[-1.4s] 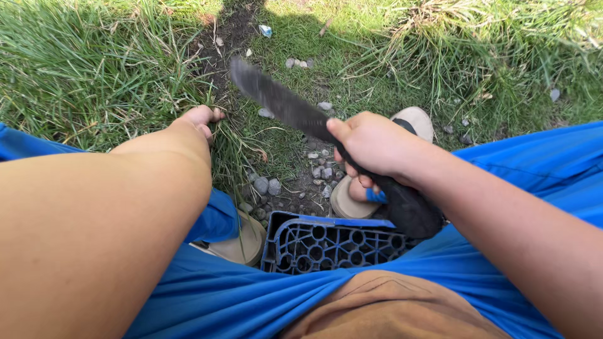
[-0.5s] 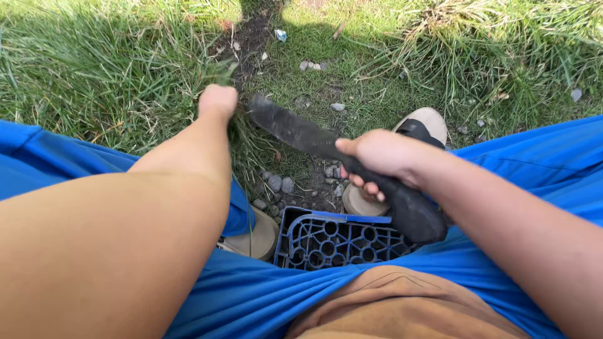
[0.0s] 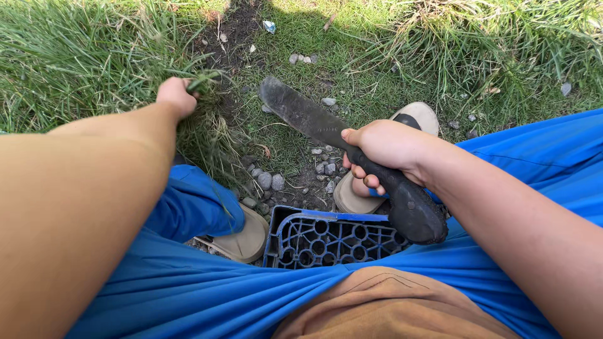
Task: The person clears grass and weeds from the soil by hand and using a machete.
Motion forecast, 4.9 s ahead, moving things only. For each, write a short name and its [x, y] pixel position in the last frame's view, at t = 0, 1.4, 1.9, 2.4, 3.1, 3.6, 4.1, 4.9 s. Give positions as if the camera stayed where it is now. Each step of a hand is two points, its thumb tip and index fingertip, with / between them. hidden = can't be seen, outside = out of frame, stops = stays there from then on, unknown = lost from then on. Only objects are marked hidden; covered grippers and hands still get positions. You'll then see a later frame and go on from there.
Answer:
black-handled machete: [337, 135] [340, 134] [338, 133] [338, 131] [336, 130] [351, 116] [349, 113] [342, 118]
bunch of green grass: [196, 94] [258, 122] [242, 111] [233, 106] [231, 97] [204, 97] [256, 104] [233, 90]
left hand: [193, 101]/[194, 96] [256, 138]/[252, 123] [252, 126]/[234, 113] [234, 115]/[227, 112] [240, 99]/[237, 91] [218, 98]/[213, 96] [255, 119]/[255, 98] [246, 98]/[231, 97]
right hand: [345, 132]/[350, 161] [343, 137]/[353, 163] [344, 136]/[354, 162] [342, 133]/[353, 160] [342, 133]/[351, 159] [351, 110]/[360, 142] [350, 109]/[360, 142] [341, 109]/[350, 146]

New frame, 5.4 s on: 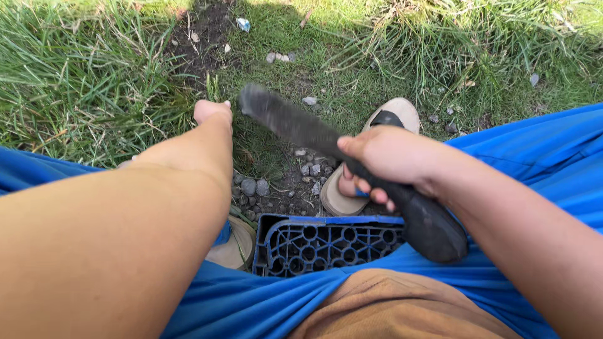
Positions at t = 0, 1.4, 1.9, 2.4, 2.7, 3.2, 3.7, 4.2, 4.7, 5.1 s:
black-handled machete: [334, 145] [338, 138] [336, 139] [316, 143] [326, 99] [309, 108] [299, 115] [291, 129] [306, 148] [314, 139]
bunch of green grass: [214, 96] [203, 99] [217, 87] [209, 121] [197, 115] [199, 124] [199, 132] [205, 136] [207, 114] [240, 104]
left hand: [229, 106]/[215, 111] [188, 119]/[190, 99] [213, 102]/[220, 86] [205, 104]/[199, 97] [189, 100]/[188, 104] [190, 100]/[188, 104] [181, 103]/[185, 103] [183, 117]/[193, 122] [214, 118]/[195, 116] [241, 126]/[215, 107]
right hand: [336, 139]/[349, 178] [343, 139]/[348, 167] [339, 138]/[345, 166] [320, 137]/[329, 176] [340, 92]/[335, 139] [316, 106]/[321, 144] [309, 109]/[316, 144] [297, 125]/[306, 157] [311, 145]/[318, 175] [317, 135]/[324, 166]

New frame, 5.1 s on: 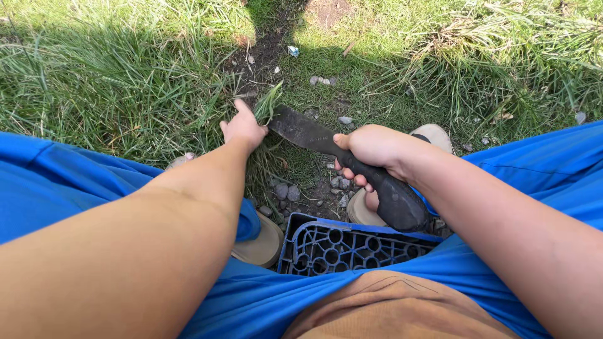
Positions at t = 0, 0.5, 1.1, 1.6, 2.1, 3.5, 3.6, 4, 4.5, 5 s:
black-handled machete: [333, 142] [362, 122] [360, 123] [334, 141] [341, 109] [330, 111] [324, 122] [329, 116] [331, 109] [329, 117]
bunch of green grass: [265, 111] [311, 116] [218, 103] [248, 110] [220, 124] [227, 136] [230, 135] [228, 136] [234, 138] [233, 119]
left hand: [264, 132]/[241, 113] [305, 138]/[292, 126] [207, 127]/[201, 106] [243, 132]/[231, 120] [218, 112]/[224, 116] [171, 165]/[176, 167] [158, 176]/[163, 178] [135, 201]/[139, 205] [159, 177]/[162, 182] [220, 86]/[221, 94]
right hand: [335, 138]/[341, 168] [366, 116]/[367, 145] [361, 135]/[363, 146] [336, 147]/[341, 166] [348, 116]/[343, 142] [332, 115]/[330, 146] [322, 134]/[325, 168] [329, 121]/[327, 149] [330, 117]/[326, 143] [327, 122]/[326, 149]

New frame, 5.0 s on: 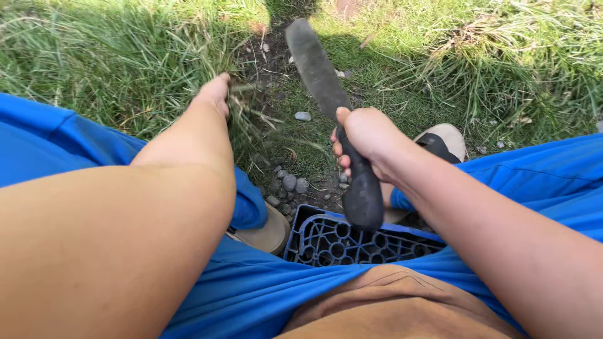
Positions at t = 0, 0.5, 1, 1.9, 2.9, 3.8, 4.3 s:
black-handled machete: [338, 108] [352, 123] [361, 128] [358, 128] [356, 123] [355, 122] [346, 123]
bunch of green grass: [239, 108] [256, 107] [215, 85] [218, 92] [222, 95] [220, 96] [243, 84]
left hand: [227, 75]/[227, 83] [273, 127]/[253, 119] [217, 86]/[214, 84] [231, 98]/[224, 94] [220, 114]/[219, 106] [221, 82]/[222, 79] [229, 100]/[222, 84]
right hand: [336, 114]/[334, 141] [354, 125]/[353, 148] [364, 129]/[364, 151] [357, 127]/[362, 148] [355, 124]/[363, 147] [351, 120]/[363, 147] [348, 113]/[352, 152]

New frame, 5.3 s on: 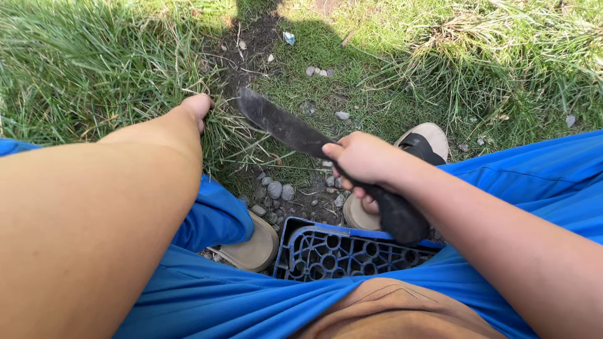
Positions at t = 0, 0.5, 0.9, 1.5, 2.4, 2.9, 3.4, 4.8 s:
black-handled machete: [320, 147] [322, 102] [325, 76] [327, 85] [305, 151] [300, 166] [305, 170] [323, 147]
bunch of green grass: [219, 118] [223, 122] [219, 118] [226, 126] [229, 124] [226, 125] [235, 131] [237, 123]
left hand: [213, 101]/[217, 104] [219, 99]/[222, 105] [215, 101]/[221, 102] [219, 106]/[222, 108] [224, 108]/[213, 115] [220, 110]/[208, 112] [217, 106]/[206, 109] [226, 119]/[215, 120]
right hand: [323, 145]/[337, 170] [331, 109]/[330, 140] [329, 80]/[327, 114] [329, 90]/[322, 120] [313, 148]/[316, 180] [302, 162]/[311, 188] [304, 174]/[315, 195] [327, 148]/[333, 173]

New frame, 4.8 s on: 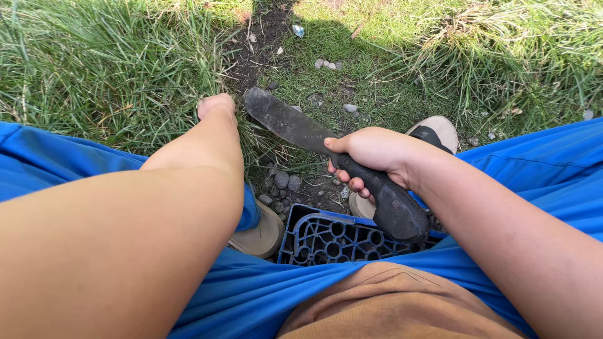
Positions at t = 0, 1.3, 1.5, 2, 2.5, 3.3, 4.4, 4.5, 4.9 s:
black-handled machete: [324, 142] [320, 144] [324, 135] [316, 160] [339, 142] [362, 93] [347, 106] [335, 132] [345, 108]
bunch of green grass: [239, 118] [246, 122] [233, 115] [208, 86] [250, 77] [232, 129] [231, 131] [237, 136] [229, 136]
left hand: [229, 113]/[217, 115] [231, 100]/[222, 102] [230, 104]/[223, 108] [195, 83]/[194, 87] [256, 96]/[240, 86] [221, 104]/[226, 107] [225, 112]/[230, 116] [227, 108]/[232, 115] [221, 106]/[225, 115]
right hand: [328, 144]/[335, 169] [320, 143]/[329, 174] [329, 132]/[336, 161] [322, 158]/[332, 185] [347, 122]/[324, 153] [347, 148]/[358, 154] [356, 123]/[354, 162] [341, 146]/[344, 182] [357, 113]/[353, 158]

